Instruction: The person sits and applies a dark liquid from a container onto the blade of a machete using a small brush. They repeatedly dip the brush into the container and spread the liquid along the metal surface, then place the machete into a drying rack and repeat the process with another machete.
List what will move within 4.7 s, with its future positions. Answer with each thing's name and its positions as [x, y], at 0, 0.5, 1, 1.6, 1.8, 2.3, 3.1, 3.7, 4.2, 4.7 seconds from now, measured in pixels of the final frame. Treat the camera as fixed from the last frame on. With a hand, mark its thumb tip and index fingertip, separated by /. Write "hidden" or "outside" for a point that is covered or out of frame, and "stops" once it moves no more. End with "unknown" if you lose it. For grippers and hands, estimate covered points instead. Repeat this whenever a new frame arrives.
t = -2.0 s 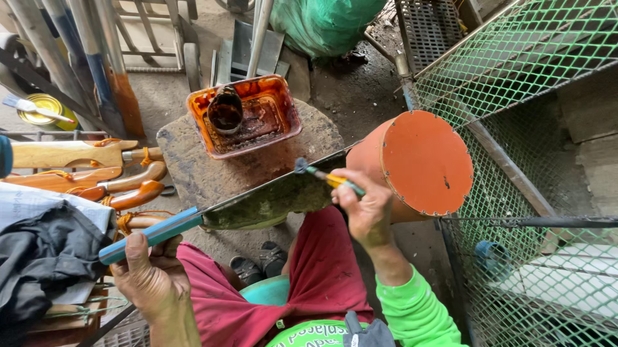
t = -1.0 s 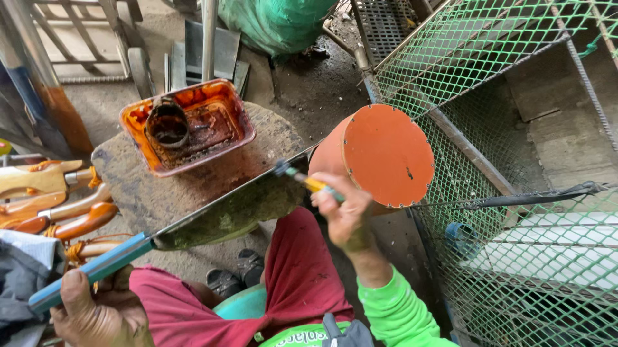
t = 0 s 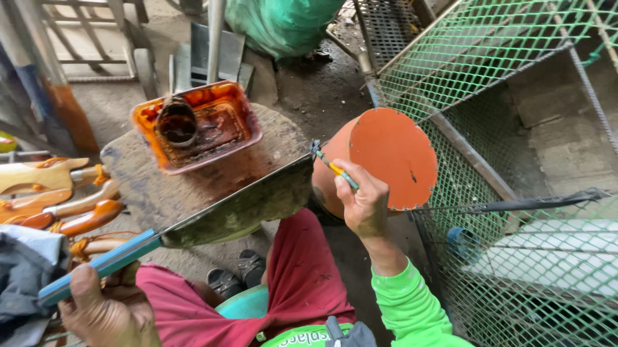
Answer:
small brush with yellow and green handle: [334, 167] [201, 247] [300, 177] [363, 146] [339, 164] [296, 220] outside outside outside [222, 341]
machete with blue handle: [188, 226] [192, 218] [190, 221] [200, 221] [197, 220] [143, 306] outside outside outside outside
left hand: [88, 268]/[85, 257] [77, 262]/[72, 262] [79, 262]/[76, 265] [86, 264]/[73, 258] [85, 262]/[85, 256] outside/[24, 334] outside outside outside outside
right hand: [341, 174]/[339, 161] [213, 258]/[199, 239] [314, 182]/[306, 171] [377, 148]/[368, 139] [352, 168]/[344, 159] [320, 223]/[308, 213] outside outside [226, 339]/outside [233, 335]/[221, 346]

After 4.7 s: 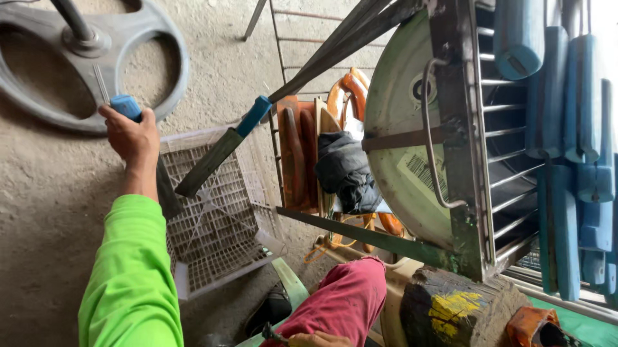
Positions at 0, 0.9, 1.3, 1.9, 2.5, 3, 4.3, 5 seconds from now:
small brush with yellow and green handle: [285, 340] [282, 303] [310, 329] outside outside outside outside outside
machete with blue handle: [157, 171] [142, 249] hidden hidden hidden hidden hidden hidden
machete with blue handle: [519, 34] [519, 34] outside outside outside outside outside outside
left hand: [147, 118]/[112, 112] [451, 96]/[447, 8] outside [472, 260]/[530, 180] [338, 339]/[374, 325] [404, 333]/[424, 316] [419, 314]/[437, 292] [424, 306]/[438, 278]
right hand: outside/[281, 341] [262, 307]/[251, 296] [286, 299]/[275, 287] outside outside outside outside outside

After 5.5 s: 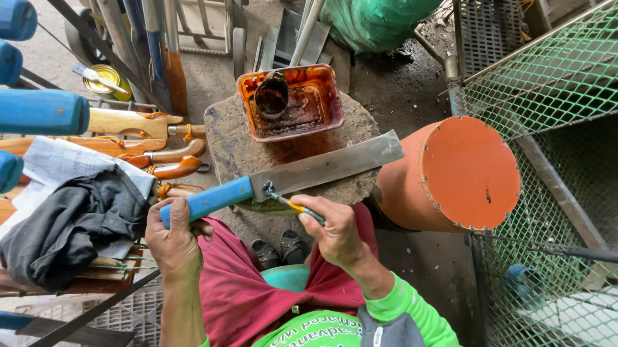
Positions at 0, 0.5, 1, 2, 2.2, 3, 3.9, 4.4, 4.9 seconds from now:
small brush with yellow and green handle: [294, 205] [316, 199] [345, 189] [394, 176] [372, 177] [288, 206] [296, 206] [307, 194] [336, 198]
machete with blue handle: [282, 180] [284, 182] [291, 181] [287, 183] [287, 182] [286, 182] [289, 179] [283, 184] [269, 194]
left hand: [177, 203]/[178, 201] [182, 194]/[181, 194] [191, 194]/[188, 193] [188, 191]/[185, 190] [190, 191]/[185, 189] [188, 188]/[185, 191] [190, 188]/[186, 190] [186, 196]/[180, 196] [173, 206]/[171, 211]
right hand: [306, 217]/[301, 202] [325, 208]/[320, 194] [354, 196]/[348, 183] [402, 181]/[394, 168] [382, 187]/[376, 174] [296, 211]/[289, 197] [305, 213]/[298, 202] [320, 203]/[313, 190] [348, 212]/[344, 197]

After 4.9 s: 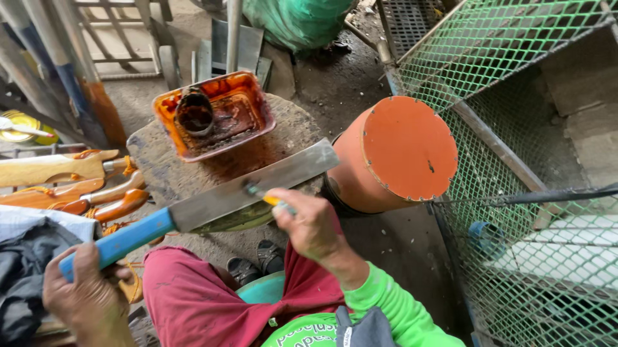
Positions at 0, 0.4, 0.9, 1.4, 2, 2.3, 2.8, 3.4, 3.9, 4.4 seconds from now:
small brush with yellow and green handle: [269, 199] [340, 160] [339, 159] [324, 166] [328, 177] [312, 187] [277, 206] [347, 177] [315, 195] [299, 201]
machete with blue handle: [205, 207] [201, 212] [195, 214] [193, 210] [193, 212] [190, 211] [198, 206] [188, 208] stops
left hand: [89, 243]/[89, 250] [88, 254]/[89, 264] [78, 253]/[86, 265] [73, 249]/[72, 257] [75, 250]/[76, 261] [72, 251]/[71, 261] [71, 251]/[81, 260] [84, 248]/[97, 251] [113, 231]/[123, 230] [116, 225]/[124, 227]
right hand: [283, 210]/[278, 196] [343, 166]/[337, 155] [345, 164]/[341, 153] [329, 172]/[325, 160] [333, 181]/[328, 169] [321, 193]/[316, 182] [287, 214]/[283, 201] [351, 183]/[348, 171] [325, 203]/[320, 188] [309, 210]/[307, 197]

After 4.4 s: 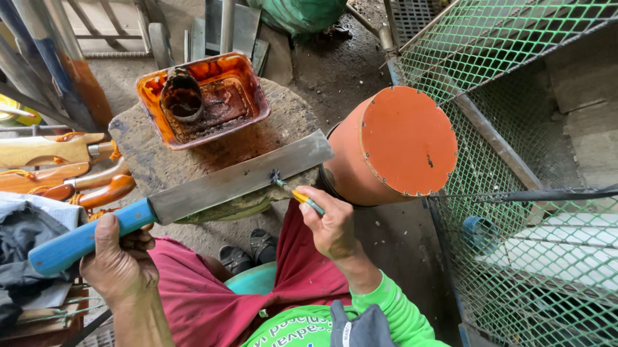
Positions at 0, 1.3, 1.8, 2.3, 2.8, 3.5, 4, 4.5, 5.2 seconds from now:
small brush with yellow and green handle: [298, 195] [313, 184] [250, 211] [220, 233] [190, 234] [173, 215] [325, 155] [280, 200] [354, 173]
left hand: [107, 217]/[116, 219] [100, 216]/[103, 218] [100, 214]/[108, 217] [97, 212]/[106, 215] [101, 215]/[111, 219] stops
right hand: [309, 204]/[306, 191] [321, 188]/[316, 175] [262, 219]/[254, 205] [230, 241]/[221, 226] [201, 244]/[192, 228] [180, 221]/[170, 207] [333, 160]/[328, 147] [293, 208]/[288, 193] [361, 179]/[357, 166]

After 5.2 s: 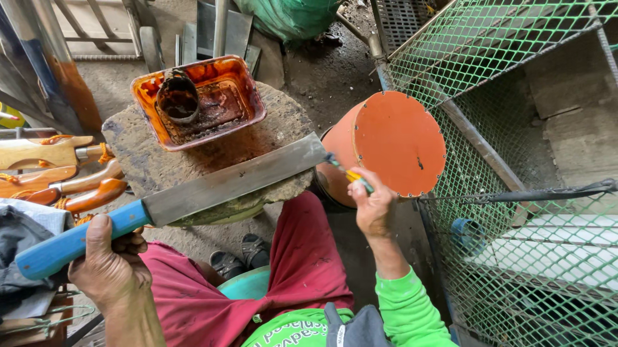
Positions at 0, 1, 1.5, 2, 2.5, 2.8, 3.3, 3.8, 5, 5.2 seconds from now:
small brush with yellow and green handle: [351, 174] [351, 166] [356, 177] [330, 174] [208, 220] [326, 156] [179, 214] [187, 240] [364, 177] [370, 179]
machete with blue handle: [176, 202] [175, 202] [176, 203] [176, 203] [182, 201] [181, 198] [189, 196] [187, 200] [194, 197] [207, 192]
left hand: [99, 218]/[105, 222] [97, 216]/[104, 220] [100, 218]/[106, 222] [98, 221]/[104, 224] [101, 217]/[103, 220] [101, 216]/[104, 219] [103, 217]/[108, 221] [101, 219]/[106, 223] [98, 220]/[97, 218] [66, 237]/[88, 227]
right hand: [357, 181]/[353, 168] [358, 171]/[355, 161] [364, 179]/[357, 168] [338, 183]/[331, 169] [217, 229]/[210, 211] [330, 161]/[326, 149] [188, 224]/[178, 205] [195, 247]/[184, 231] [375, 183]/[369, 172] [382, 189]/[376, 177]

